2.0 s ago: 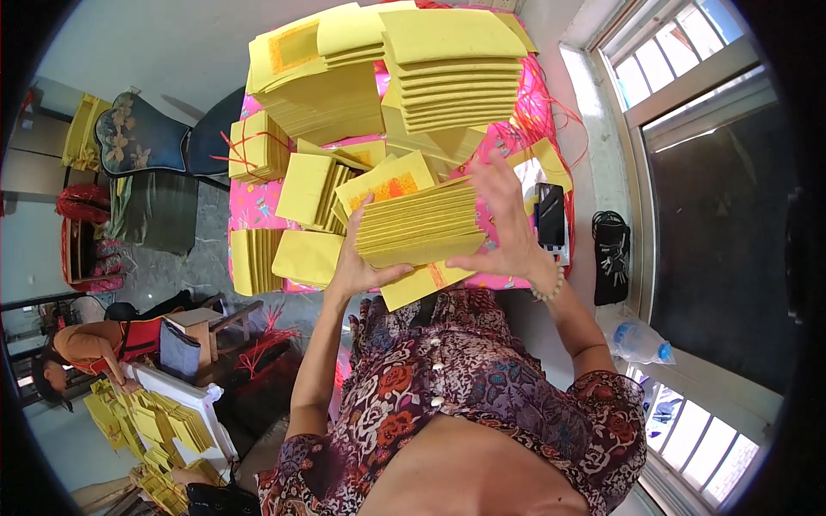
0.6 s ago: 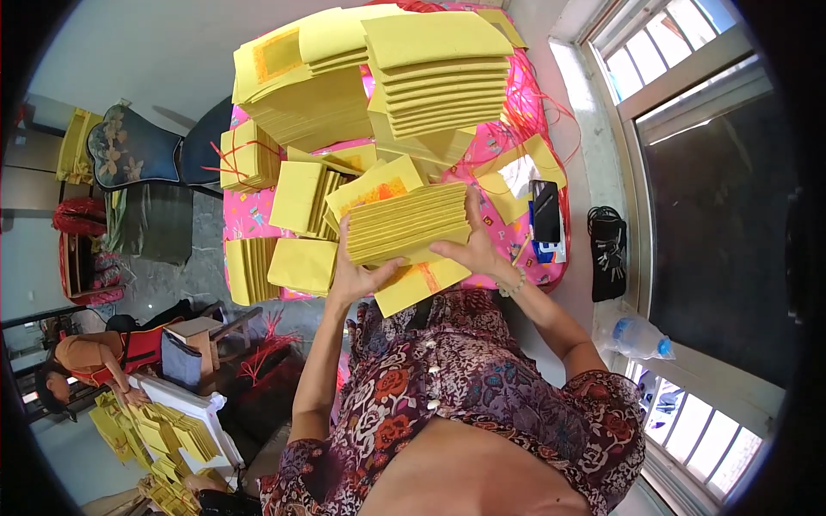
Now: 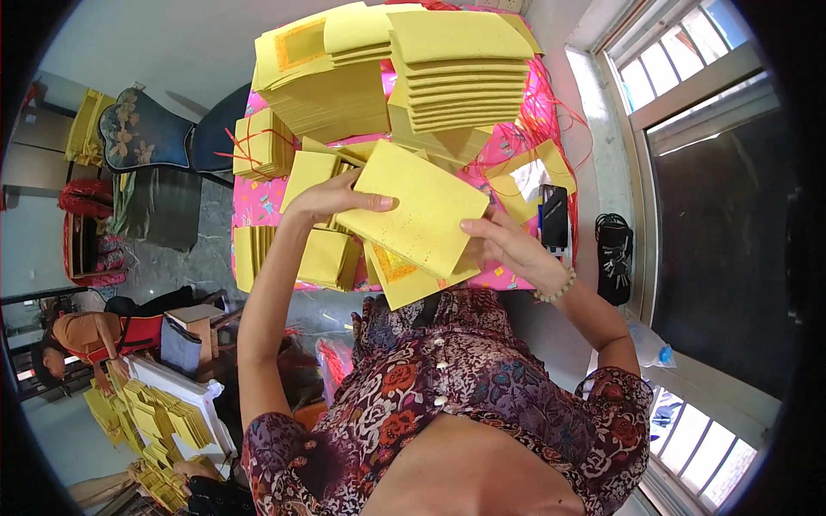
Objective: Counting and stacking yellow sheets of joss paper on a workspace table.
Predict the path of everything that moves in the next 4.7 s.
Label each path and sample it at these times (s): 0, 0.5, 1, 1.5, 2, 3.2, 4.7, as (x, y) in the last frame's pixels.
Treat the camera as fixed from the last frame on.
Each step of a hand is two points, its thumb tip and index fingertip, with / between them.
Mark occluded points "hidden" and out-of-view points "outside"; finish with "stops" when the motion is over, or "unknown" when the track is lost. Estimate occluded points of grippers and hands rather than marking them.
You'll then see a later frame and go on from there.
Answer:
stack of folded yellow joss paper: (413, 206) (421, 223) (423, 212) (421, 212) (429, 209) stops
left hand: (393, 200)/(384, 176) (411, 212)/(412, 192) (381, 141)/(378, 130) (429, 243)/(414, 197) (428, 224)/(416, 192) (424, 227)/(416, 189) (424, 181)/(403, 115)
right hand: (463, 222)/(455, 209) (454, 241)/(451, 238) (451, 232)/(448, 231) (454, 243)/(464, 218) (538, 44)/(512, 71) (482, 70)/(481, 83) (484, 70)/(479, 82)

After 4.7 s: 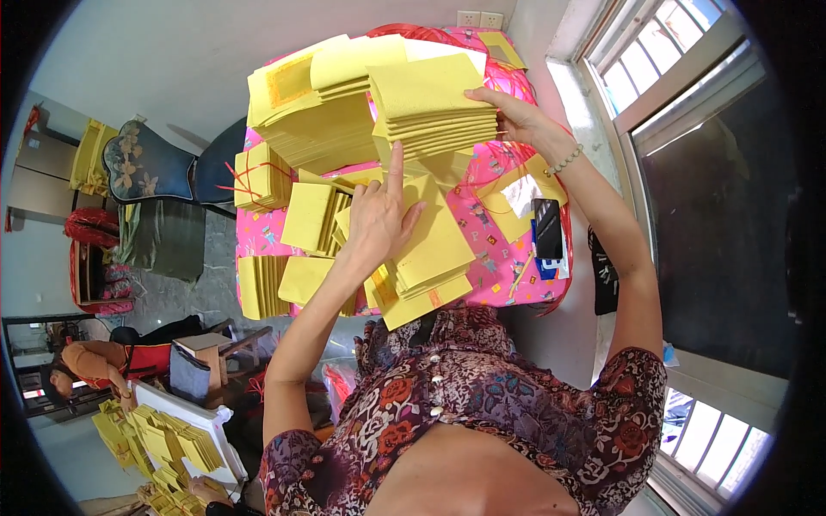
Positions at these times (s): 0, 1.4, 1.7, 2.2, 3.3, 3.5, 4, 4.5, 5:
stack of folded yellow joss paper: (423, 235) (395, 218) hidden hidden (425, 283) (425, 281) (426, 284) hidden hidden
stack of folded yellow joss paper: (434, 101) (461, 208) (446, 234) (429, 229) (412, 220) (414, 218) (405, 218) stops
left hand: (415, 205)/(389, 144) (401, 253)/(396, 219) (405, 251)/(376, 202) (384, 235)/(364, 201) (393, 221)/(365, 186) (391, 218)/(365, 188) (353, 237)/(366, 216) (369, 248)/(366, 225) (387, 256)/(372, 230)
right hand: (464, 93)/(462, 105) (489, 149)/(441, 135) (453, 186)/(406, 176) (426, 183)/(400, 178) (437, 153)/(419, 152) (454, 184)/(428, 181) (447, 199)/(436, 190) (449, 210)/(423, 194) (447, 200)/(429, 193)

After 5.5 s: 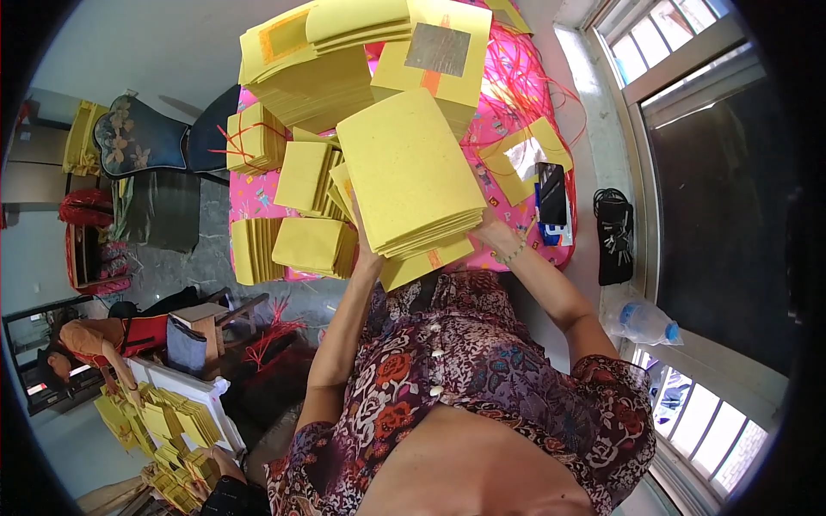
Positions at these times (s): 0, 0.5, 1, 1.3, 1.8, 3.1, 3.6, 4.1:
stack of folded yellow joss paper: (410, 169) (411, 172) (415, 170) (412, 170) (419, 166) (427, 165) stops
left hand: (384, 213)/(362, 184) (348, 193)/(348, 166) (339, 180)/(341, 139) (334, 177)/(341, 145) (330, 160)/(341, 132) (373, 126)/(392, 121) stops
right hand: (456, 144)/(435, 139) (463, 143)/(437, 137) (462, 195)/(450, 123) (468, 171)/(443, 122) (471, 187)/(453, 118) (446, 282)/(443, 278) (432, 269)/(423, 255) (433, 266)/(426, 254)

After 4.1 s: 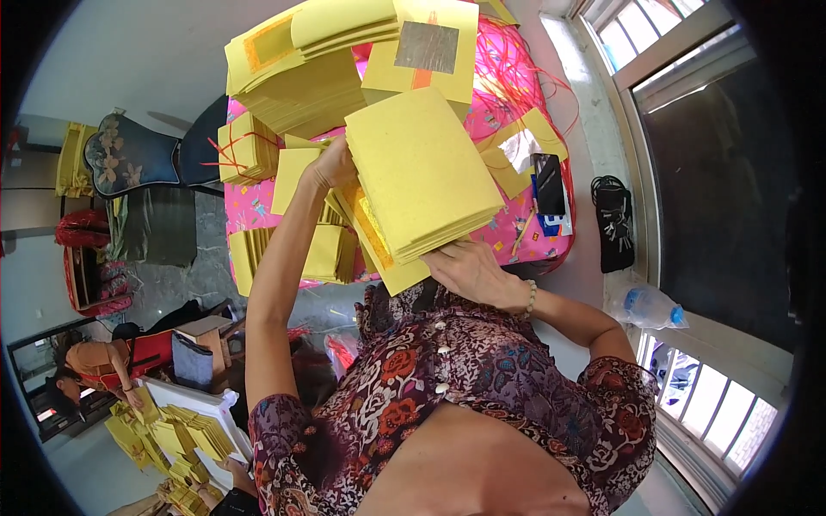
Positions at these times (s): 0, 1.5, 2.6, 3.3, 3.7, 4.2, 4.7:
stack of folded yellow joss paper: (423, 169) (423, 176) (412, 184) (412, 188) (416, 181) (410, 154) (420, 152)
red plastic ribbon: hidden hidden hidden hidden (565, 104) (472, 150) (434, 175)
left hand: (365, 125)/(387, 127) (363, 115)/(387, 122) (377, 166)/(319, 120) (401, 225)/(410, 198) (402, 223)/(414, 192) (406, 219)/(403, 159) (407, 183)/(397, 136)
right hand: (434, 266)/(427, 255) (458, 216)/(451, 199) (458, 175)/(441, 126) (521, 129)/(527, 136) (555, 111)/(547, 113) (420, 210)/(415, 196) (384, 265)/(372, 248)

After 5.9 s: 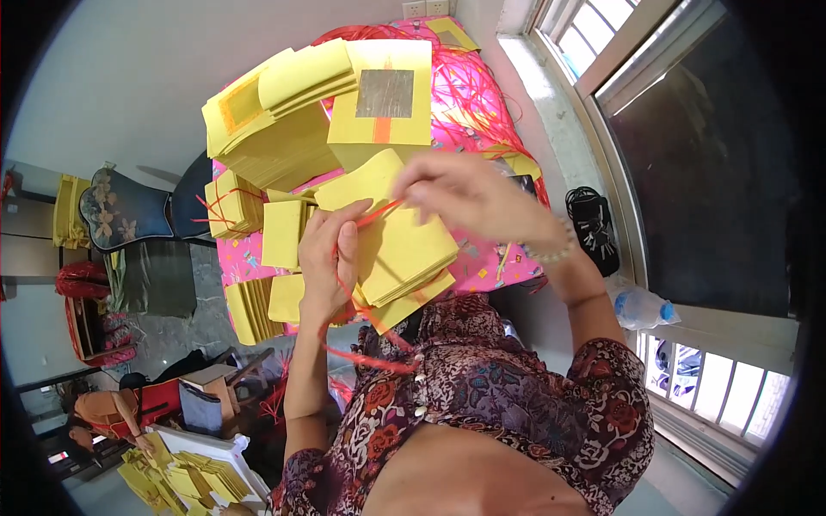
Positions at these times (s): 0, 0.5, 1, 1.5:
red plastic ribbon: (374, 214) (391, 211) (390, 219) (388, 218)
left hand: (359, 225)/(365, 203) (362, 225)/(371, 217) (353, 231)/(365, 225) (362, 238)/(363, 227)
right hand: (403, 200)/(397, 207) (456, 160)/(442, 171) (460, 171)/(446, 183) (441, 187)/(429, 197)

